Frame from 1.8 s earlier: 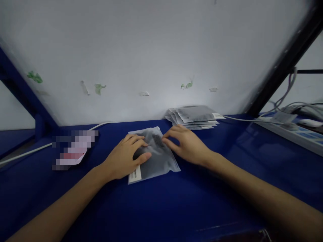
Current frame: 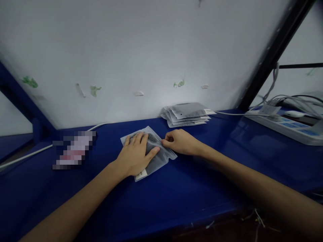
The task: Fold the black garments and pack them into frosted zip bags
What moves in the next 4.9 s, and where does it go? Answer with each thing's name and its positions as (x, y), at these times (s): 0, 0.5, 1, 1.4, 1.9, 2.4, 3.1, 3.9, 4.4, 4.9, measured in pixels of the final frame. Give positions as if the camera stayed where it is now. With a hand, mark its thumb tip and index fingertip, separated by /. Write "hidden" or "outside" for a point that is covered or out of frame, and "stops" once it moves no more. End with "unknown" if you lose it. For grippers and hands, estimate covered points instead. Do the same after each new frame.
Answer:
frosted zip bag: (150, 152) (144, 146) (157, 159) (158, 159) (154, 160) (131, 151) (123, 153) (103, 149) stops
black garment: (155, 157) (147, 146) (158, 159) (162, 161) (178, 140) (171, 143) (165, 145) (163, 142) (170, 137) (171, 142)
left hand: (158, 148)/(148, 135) (152, 143)/(144, 131) (164, 156)/(157, 136) (165, 154)/(160, 136) (158, 153)/(153, 137) (140, 145)/(146, 143) (143, 144)/(143, 146) (163, 159)/(162, 152) (148, 144)/(143, 149) (146, 144)/(145, 144)
right hand: (163, 142)/(168, 147) (165, 138)/(167, 141) (164, 137)/(164, 140) (161, 146)/(163, 146) (179, 130)/(180, 128) (166, 137)/(169, 139) (163, 151)/(167, 145) (166, 133)/(168, 136) (195, 119)/(197, 125) (202, 133)/(201, 132)

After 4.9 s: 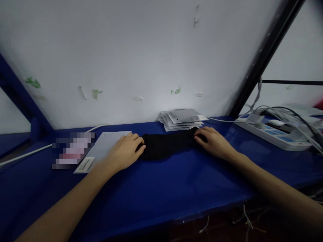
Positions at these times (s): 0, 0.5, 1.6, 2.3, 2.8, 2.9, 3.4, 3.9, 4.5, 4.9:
black garment: (168, 145) (169, 145) (169, 146) (178, 146) (176, 159) (175, 159) (175, 159) (174, 160) (176, 164) (181, 170)
left hand: (144, 146)/(143, 146) (145, 146)/(145, 146) (135, 138)/(135, 139) (135, 151)/(135, 152) (132, 185)/(135, 183) (132, 185)/(137, 181) (133, 186)/(136, 182) (134, 189)/(136, 184) (135, 194)/(133, 189) (136, 187)/(133, 194)
right hand: (196, 138)/(195, 136) (196, 138)/(195, 139) (202, 132)/(201, 129) (224, 144)/(222, 142) (235, 171)/(222, 161) (235, 172)/(220, 162) (229, 171)/(220, 164) (230, 168)/(219, 162) (232, 172)/(224, 167) (240, 158)/(231, 157)

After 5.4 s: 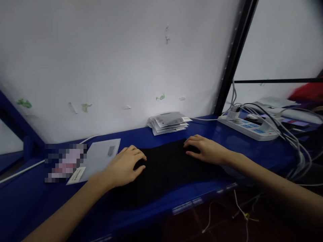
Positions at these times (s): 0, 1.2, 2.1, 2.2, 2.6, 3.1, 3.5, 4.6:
black garment: (167, 171) (162, 173) (161, 171) (161, 172) (161, 173) (161, 172) (161, 172) (162, 179)
left hand: (144, 165)/(147, 161) (143, 152)/(142, 149) (140, 153)/(141, 149) (140, 153)/(141, 149) (140, 154)/(141, 150) (140, 154)/(141, 150) (140, 154)/(141, 149) (137, 149)/(137, 149)
right hand: (188, 153)/(184, 149) (174, 142)/(173, 139) (176, 142)/(173, 140) (176, 142)/(174, 140) (175, 142)/(173, 141) (175, 142)/(174, 141) (176, 142)/(175, 140) (180, 139)/(179, 139)

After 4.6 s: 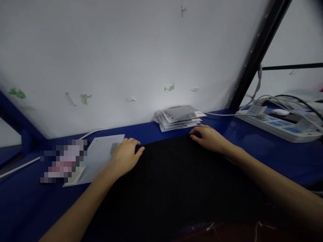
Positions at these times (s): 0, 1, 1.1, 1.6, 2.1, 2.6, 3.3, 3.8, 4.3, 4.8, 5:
black garment: (171, 182) (172, 175) (172, 175) (174, 174) (171, 175) (173, 172) (159, 159) (167, 157) stops
left hand: (142, 146)/(142, 146) (144, 143)/(146, 147) (145, 146)/(146, 148) (150, 156)/(149, 151) (148, 155)/(147, 156) (134, 188)/(142, 182) (121, 147)/(121, 147) (148, 168)/(146, 161) (147, 169)/(146, 161) (145, 168)/(142, 160) (158, 179)/(154, 165)
right hand: (191, 136)/(190, 136) (191, 132)/(191, 139) (190, 134)/(191, 140) (188, 137)/(191, 142) (187, 137)/(192, 143) (217, 166)/(212, 164) (196, 133)/(194, 131) (198, 140)/(195, 138) (202, 138)/(201, 139) stops

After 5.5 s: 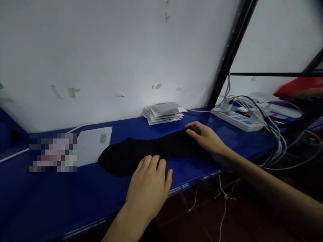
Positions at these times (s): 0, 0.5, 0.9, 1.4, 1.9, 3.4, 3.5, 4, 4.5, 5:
frosted zip bag: (90, 146) (90, 146) (90, 146) (90, 146) (99, 139) (111, 133) (112, 135) (119, 130) (122, 130) (123, 130)
black garment: (154, 151) (148, 150) (133, 159) (166, 152) (160, 150) (130, 151) (128, 154) (128, 149) (133, 143) (128, 142)
left hand: (169, 168)/(165, 165) (173, 177)/(169, 170) (170, 179)/(168, 177) (154, 172)/(154, 175) (116, 145)/(116, 143) (118, 140)/(119, 139) (116, 135)/(117, 137) (118, 140)/(118, 141) (123, 147)/(120, 151) (119, 146)/(117, 148)
right hand: (187, 130)/(185, 127) (161, 112)/(157, 109) (125, 145)/(121, 140) (161, 137)/(155, 135) (161, 132)/(161, 131) (127, 143)/(125, 143) (125, 146)/(123, 146) (126, 141)/(125, 143) (131, 132)/(130, 138) (131, 147)/(125, 143)

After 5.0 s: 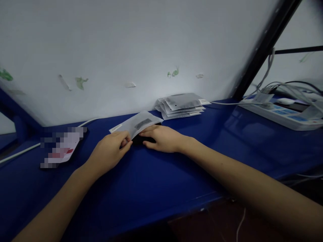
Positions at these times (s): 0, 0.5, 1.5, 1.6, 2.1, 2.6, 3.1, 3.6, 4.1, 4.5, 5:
frosted zip bag: (135, 125) (135, 122) (136, 126) (136, 125) (138, 125) (140, 125) (135, 123) (131, 123) (136, 124) (128, 135) (121, 129)
black garment: (140, 138) (134, 134) (138, 133) (139, 131) (141, 129) (145, 129) hidden hidden hidden (132, 137) (123, 129)
left hand: (131, 142)/(129, 145) (120, 135)/(124, 133) (130, 143)/(130, 132) (128, 145)/(134, 131) (123, 144)/(131, 133) (127, 140)/(130, 140) (132, 135)/(133, 137) (126, 130)/(128, 136) (118, 127)/(119, 130) (144, 150)/(138, 142) (138, 140)/(131, 143)
right hand: (145, 144)/(138, 139) (139, 132)/(137, 137) (158, 124)/(152, 124) (159, 123)/(154, 123) (161, 120)/(157, 121) (162, 118)/(160, 117) (137, 137)/(135, 136) (139, 130)/(139, 130) (161, 120)/(160, 120) (157, 123)/(155, 119) (155, 124)/(153, 123)

